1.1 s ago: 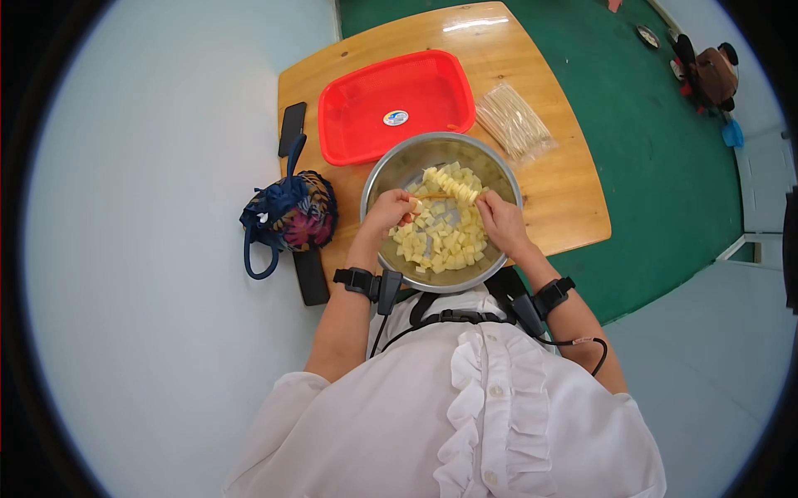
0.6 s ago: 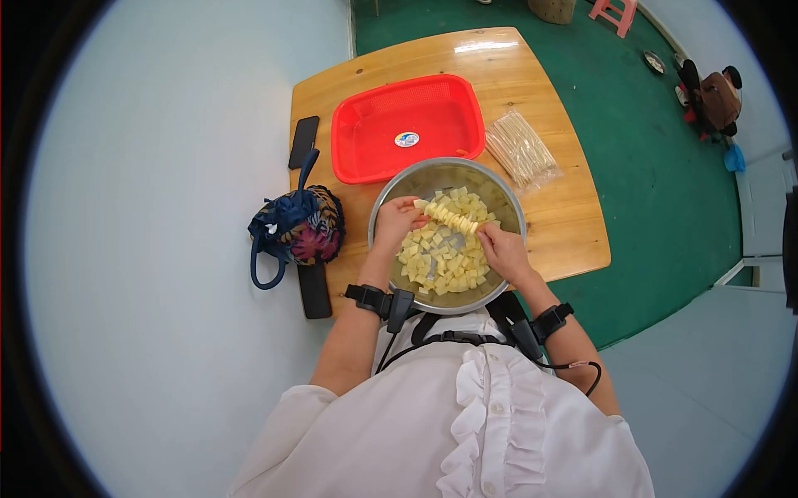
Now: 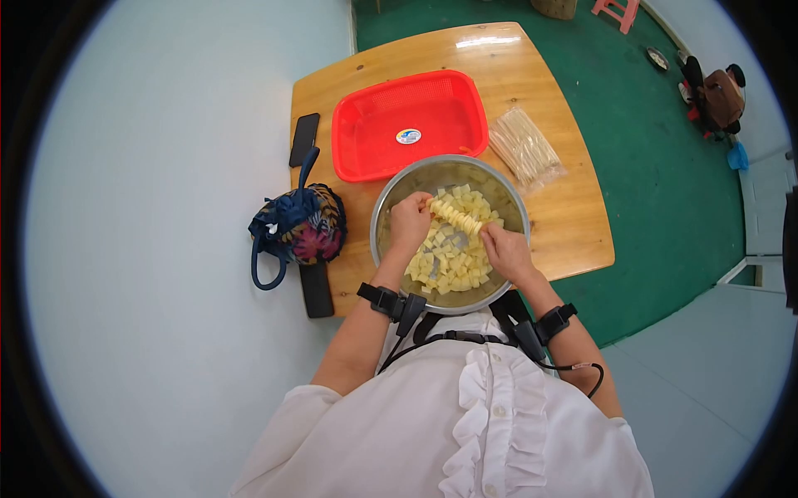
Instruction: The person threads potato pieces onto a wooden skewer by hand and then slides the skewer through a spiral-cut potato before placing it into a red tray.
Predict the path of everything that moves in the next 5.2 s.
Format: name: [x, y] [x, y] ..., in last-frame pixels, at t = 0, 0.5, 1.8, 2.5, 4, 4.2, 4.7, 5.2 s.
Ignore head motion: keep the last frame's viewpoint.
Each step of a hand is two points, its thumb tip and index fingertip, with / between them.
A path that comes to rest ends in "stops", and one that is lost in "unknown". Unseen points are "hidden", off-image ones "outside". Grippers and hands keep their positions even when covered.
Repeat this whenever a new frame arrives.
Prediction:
bunch of wooden skewers with potato slices: [456, 218] [459, 219] [458, 211] [460, 211] [469, 201] [466, 204] stops
small potato piece: hidden hidden hidden hidden hidden [437, 203] [435, 192] [430, 184]
left hand: [425, 207]/[429, 199] [427, 215]/[437, 198] [424, 195]/[425, 188] [424, 199]/[429, 189] [445, 235]/[447, 226] [435, 206]/[435, 200] [425, 189]/[433, 186] [424, 184]/[433, 182]
right hand: [482, 234]/[488, 235] [485, 231]/[489, 232] [487, 230]/[488, 229] [487, 231]/[488, 230] [495, 222]/[496, 222] stops

